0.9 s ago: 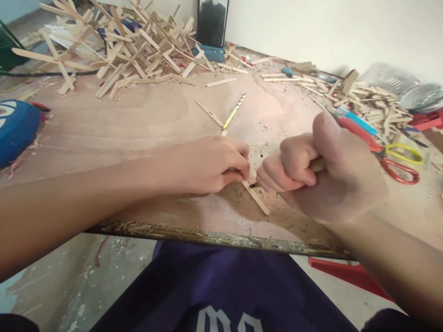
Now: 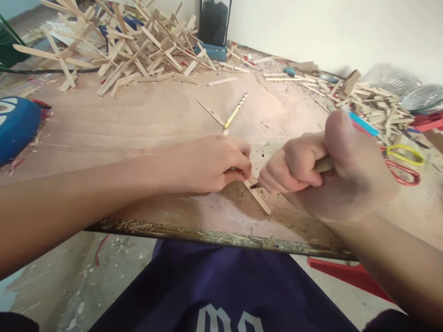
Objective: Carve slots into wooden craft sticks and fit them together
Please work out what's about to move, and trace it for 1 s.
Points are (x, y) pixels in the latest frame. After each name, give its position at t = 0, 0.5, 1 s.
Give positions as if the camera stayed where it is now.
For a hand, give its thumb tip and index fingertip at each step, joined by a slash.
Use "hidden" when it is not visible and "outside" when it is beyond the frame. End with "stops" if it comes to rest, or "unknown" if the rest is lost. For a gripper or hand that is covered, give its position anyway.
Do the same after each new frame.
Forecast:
right hand: (325, 106)/(330, 183) (317, 106)/(322, 181) (295, 102)/(320, 173)

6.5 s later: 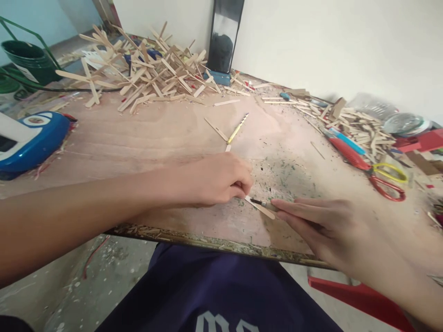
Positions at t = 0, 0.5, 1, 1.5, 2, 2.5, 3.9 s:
left hand: (242, 190)/(241, 203) (241, 190)/(242, 203) (241, 191)/(242, 203) (242, 191)/(242, 203) (238, 196)/(229, 206) (234, 204)/(221, 204) (236, 201)/(221, 206)
right hand: (285, 211)/(269, 209) (278, 207)/(266, 210) (277, 206)/(270, 218) (280, 207)/(265, 206) (281, 207)/(267, 202) (278, 208)/(264, 202) (281, 205)/(269, 202)

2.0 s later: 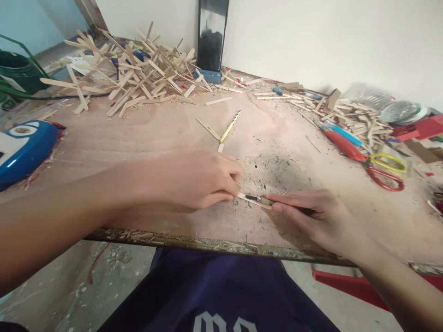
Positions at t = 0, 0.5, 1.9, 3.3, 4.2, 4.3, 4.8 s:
slotted wooden craft stick: (251, 201) (251, 202) (252, 201) (248, 209) stops
wooden-handled carving knife: (278, 205) (277, 205) (283, 203) (286, 211) (281, 217) (279, 218) (278, 212)
left hand: (231, 195)/(224, 205) (228, 203)/(215, 204) (229, 200)/(215, 206) (235, 198)/(229, 208) (232, 193)/(232, 210) stops
right hand: (275, 204)/(262, 200) (273, 205)/(258, 200) (276, 202)/(264, 199) (285, 208)/(268, 208) (280, 216)/(265, 211) (280, 217)/(264, 210) (271, 210)/(258, 214)

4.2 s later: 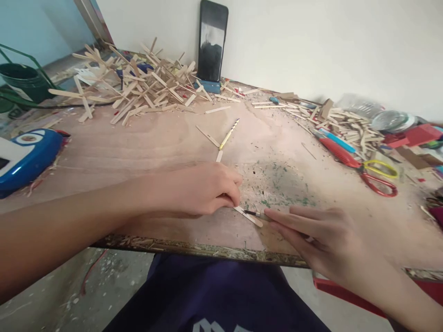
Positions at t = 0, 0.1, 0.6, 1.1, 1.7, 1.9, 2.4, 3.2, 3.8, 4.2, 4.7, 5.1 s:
wooden-handled carving knife: (278, 222) (276, 223) (275, 217) (276, 219) (275, 220) (274, 220) (275, 220) (272, 221) (268, 222) (269, 219) (280, 225) (277, 223)
right hand: (277, 221)/(262, 216) (277, 222)/(261, 215) (268, 216)/(256, 219) (271, 217)/(257, 216) (270, 217)/(255, 212) (269, 218)/(255, 214) (271, 218)/(255, 213) (267, 220)/(252, 214) (265, 220)/(251, 215) (266, 217)/(252, 213) (276, 222)/(262, 219) (272, 221)/(259, 216)

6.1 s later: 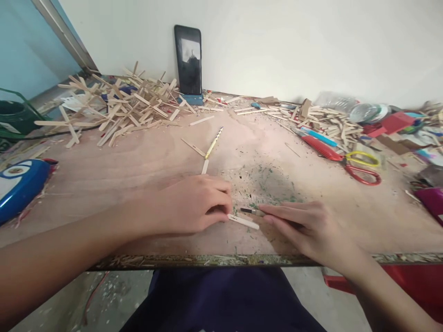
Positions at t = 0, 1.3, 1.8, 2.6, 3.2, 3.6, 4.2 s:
slotted wooden craft stick: (242, 220) (237, 175) (238, 210) (241, 213) (243, 218) stops
wooden-handled carving knife: (273, 218) (293, 197) (273, 215) (273, 208) (269, 219) (267, 217) (261, 216)
left hand: (226, 216)/(223, 220) (218, 177)/(219, 187) (222, 204)/(221, 216) (225, 205)/(224, 217) (220, 204)/(223, 215) stops
right hand: (270, 213)/(257, 212) (288, 197)/(279, 192) (271, 217)/(261, 211) (268, 209)/(259, 201) (271, 216)/(258, 212) (264, 219)/(252, 215) (259, 222)/(251, 217)

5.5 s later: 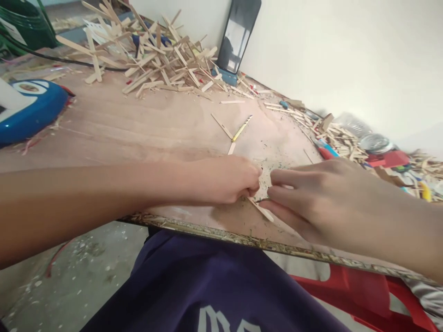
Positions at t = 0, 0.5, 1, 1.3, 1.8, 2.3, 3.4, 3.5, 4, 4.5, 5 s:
slotted wooden craft stick: (260, 207) (263, 203) (262, 201) (259, 200) (261, 200) (260, 202) (260, 206) (261, 204) (260, 194) (261, 184) (275, 163)
wooden-handled carving knife: (280, 202) (309, 183) (294, 185) (287, 199) (292, 189) (314, 184) (327, 177) (328, 179) (324, 178) (354, 163) (328, 134)
left hand: (241, 186)/(242, 202) (246, 190)/(243, 204) (241, 191)/(239, 204) (238, 191)/(236, 203) (238, 191)/(237, 203) (241, 191)/(241, 203) (249, 192)/(243, 202) (249, 193)/(241, 201) (247, 186)/(244, 194) (249, 179)/(246, 188) (265, 158)/(262, 166)
right hand: (265, 204)/(275, 202) (325, 127)/(311, 171) (307, 146)/(320, 190) (296, 163)/(317, 201) (300, 164)/(318, 204) (343, 134)/(347, 194) (362, 140)/(336, 191) (370, 140)/(338, 193) (375, 136)/(333, 189) (414, 108)/(368, 174) (366, 83)/(335, 139)

